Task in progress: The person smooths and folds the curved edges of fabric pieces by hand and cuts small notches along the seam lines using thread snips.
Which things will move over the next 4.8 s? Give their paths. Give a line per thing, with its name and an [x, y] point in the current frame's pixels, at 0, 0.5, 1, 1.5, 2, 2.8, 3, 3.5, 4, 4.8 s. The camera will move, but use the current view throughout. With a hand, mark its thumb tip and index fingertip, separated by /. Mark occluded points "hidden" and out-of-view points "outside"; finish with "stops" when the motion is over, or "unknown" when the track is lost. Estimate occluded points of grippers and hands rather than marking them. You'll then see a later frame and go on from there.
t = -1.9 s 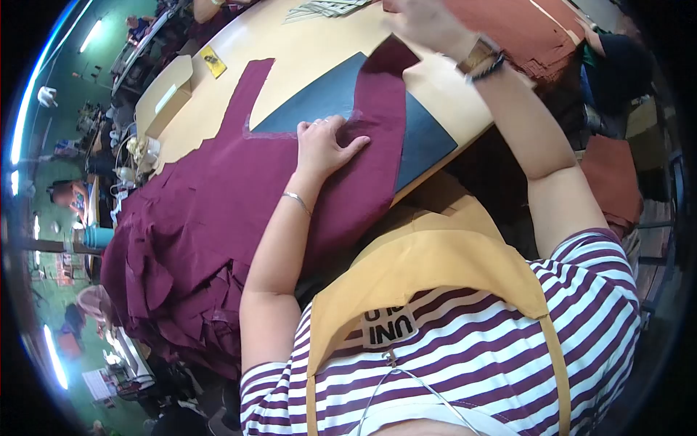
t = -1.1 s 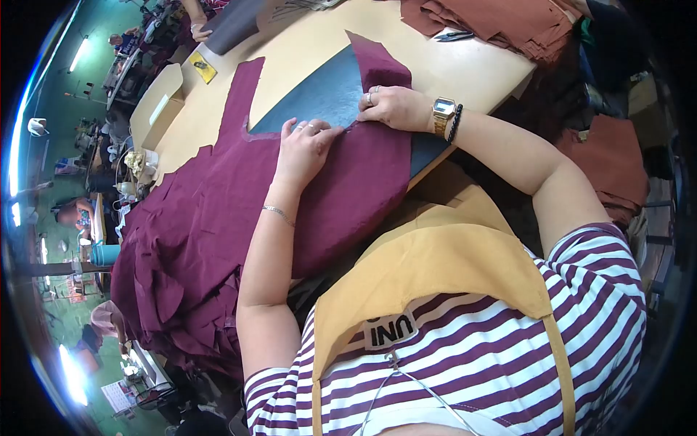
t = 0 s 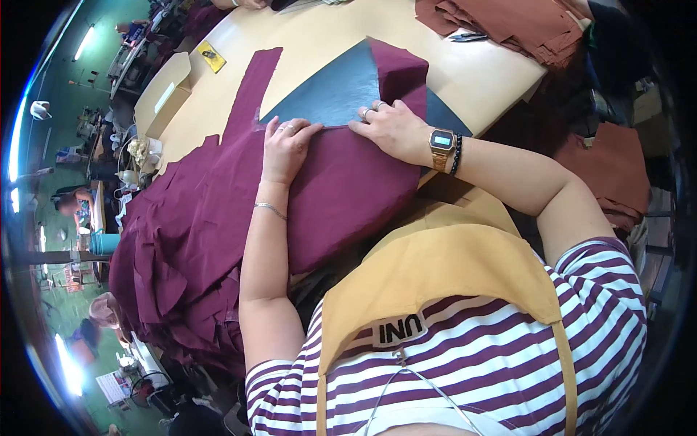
maroon fabric piece: [332, 180] [330, 180] [328, 176] [384, 143] [383, 153] [382, 165] [379, 169] [375, 175] [376, 182] [374, 186]
left hand: [310, 132]/[318, 127] [309, 132]/[316, 127] [274, 161]/[263, 145] [388, 200]/[357, 165] [337, 154]/[335, 145] [335, 175]/[334, 166] [332, 180]/[334, 171] [325, 190]/[322, 186] [318, 196]/[323, 188] [305, 201]/[307, 199]
right hand: [373, 131]/[354, 122] [353, 133]/[337, 124] [405, 123]/[401, 112] [356, 88]/[340, 84] [363, 99]/[344, 100] [364, 124]/[340, 129] [360, 133]/[333, 139] [356, 160]/[334, 155] [352, 175]/[332, 170] [347, 180]/[322, 183]

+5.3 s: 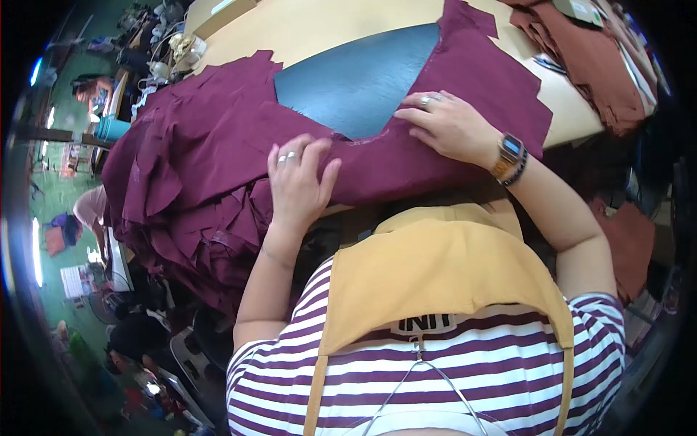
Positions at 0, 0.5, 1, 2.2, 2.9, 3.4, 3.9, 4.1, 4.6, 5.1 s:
maroon fabric piece: [419, 147] [374, 159] [175, 338] hidden hidden hidden hidden hidden hidden hidden
maroon fabric piece: hidden hidden hidden hidden [217, 66] [374, 103] [426, 75] [429, 72] [438, 80] [461, 82]
left hand: [339, 158]/[325, 148] [304, 164]/[304, 157] [165, 423]/[158, 415] [166, 322]/[164, 320] [200, 30]/[197, 30] [420, 157]/[403, 106] [213, 143]/[206, 126] [215, 121]/[192, 106] [284, 82]/[267, 74] [447, 132]/[455, 103]
right hand: [419, 131]/[402, 113] [373, 156]/[357, 125] [413, 101]/[405, 85] [414, 101]/[407, 84] [416, 88]/[412, 73] [429, 100]/[415, 83] [508, 67]/[497, 56] [511, 74]/[499, 63] [500, 90]/[499, 86] [509, 61]/[497, 67]

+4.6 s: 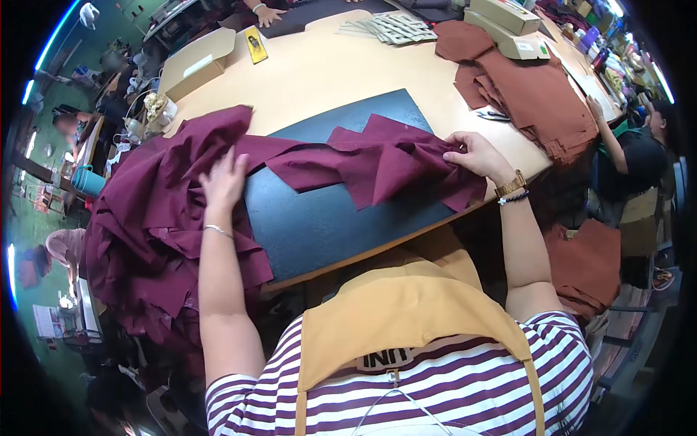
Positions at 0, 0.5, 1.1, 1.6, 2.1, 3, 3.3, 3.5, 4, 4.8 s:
maroon fabric piece: [381, 158] [397, 164] [368, 122] [373, 125] [331, 125] [330, 129] [331, 129] [324, 129] [324, 124] [343, 120]
left hand: [247, 158]/[232, 148] [392, 204]/[398, 176] [280, 183]/[295, 181] [339, 165]/[318, 142] [272, 181]/[276, 182] [290, 252]/[285, 235] [335, 221]/[316, 186] [293, 187]/[268, 163] [288, 156]/[307, 149] [279, 197]/[291, 192]
right hand: [443, 154]/[443, 149] [449, 127]/[438, 134] [457, 20]/outside [365, 173]/[369, 142] [377, 143]/[376, 120] [394, 105]/[387, 91] [431, 104]/[427, 93] [356, 146]/[350, 132] [323, 131]/[318, 126] [340, 136]/[347, 103]

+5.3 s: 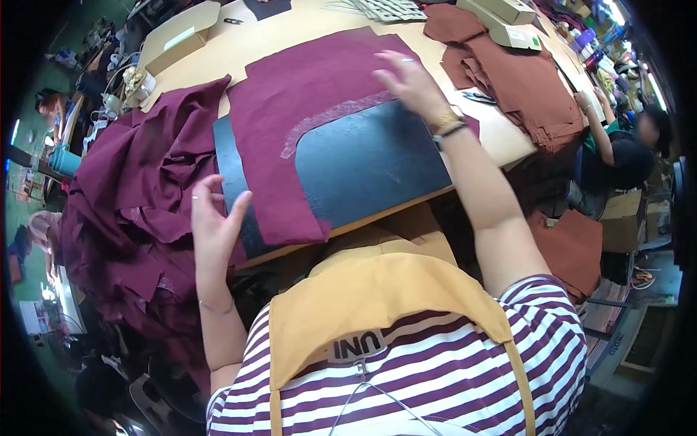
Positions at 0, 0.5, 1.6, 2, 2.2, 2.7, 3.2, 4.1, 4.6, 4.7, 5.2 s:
maroon fabric piece: [321, 87] [321, 87] [330, 75] [322, 78] [323, 78] [321, 79] [321, 79] [316, 102] [313, 96] stops
black thread snips: [479, 98] [479, 106] [332, 142] [313, 134] [313, 134] [317, 134] [313, 137] [408, 134] [390, 125] stops
right hand: [377, 75]/[379, 55] [485, 113]/[484, 97] [321, 124]/[314, 144] [309, 122]/[297, 139] [312, 123]/[299, 140] [313, 125]/[302, 142] [311, 128]/[302, 145] [410, 119]/[393, 127] [392, 114]/[376, 121] stops

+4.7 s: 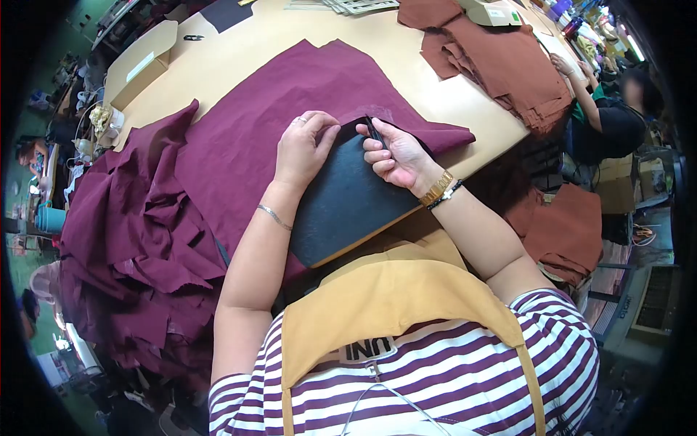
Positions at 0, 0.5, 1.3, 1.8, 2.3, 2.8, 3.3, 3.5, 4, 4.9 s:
black thread snips: [374, 132] [374, 132] [475, 101] stops
left hand: [336, 127]/[334, 125] [335, 127]/[332, 123] [224, 71]/[252, 58] [518, 295]/[508, 246] [513, 312]/[501, 257] [448, 348]/[445, 285] [382, 370]/[392, 298] [373, 376]/[383, 301] [362, 367]/[374, 288] [384, 378]/[403, 284]
right hand: [376, 119]/[361, 130] [375, 118]/[360, 130] [466, 62]/[460, 54] unknown

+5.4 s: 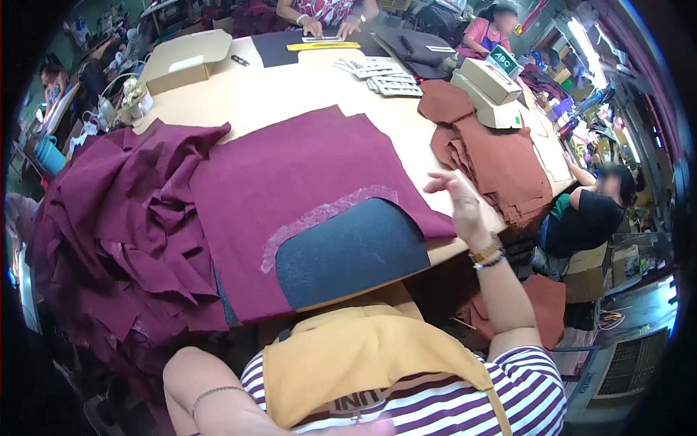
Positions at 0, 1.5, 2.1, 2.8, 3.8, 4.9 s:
maroon fabric piece: [296, 174] [281, 184] [285, 185] hidden [276, 191] [281, 206]
black thread snips: hidden [378, 175] [367, 161] [363, 156] [462, 188] [462, 188]
left hand: [329, 430]/[400, 386] [326, 187]/[321, 178] [322, 178]/[320, 173] unknown
right hand: [454, 181]/[430, 177] [373, 156]/[362, 163] [368, 150]/[356, 163] [365, 147]/[354, 158] [420, 184]/[433, 169] [402, 192]/[393, 178]

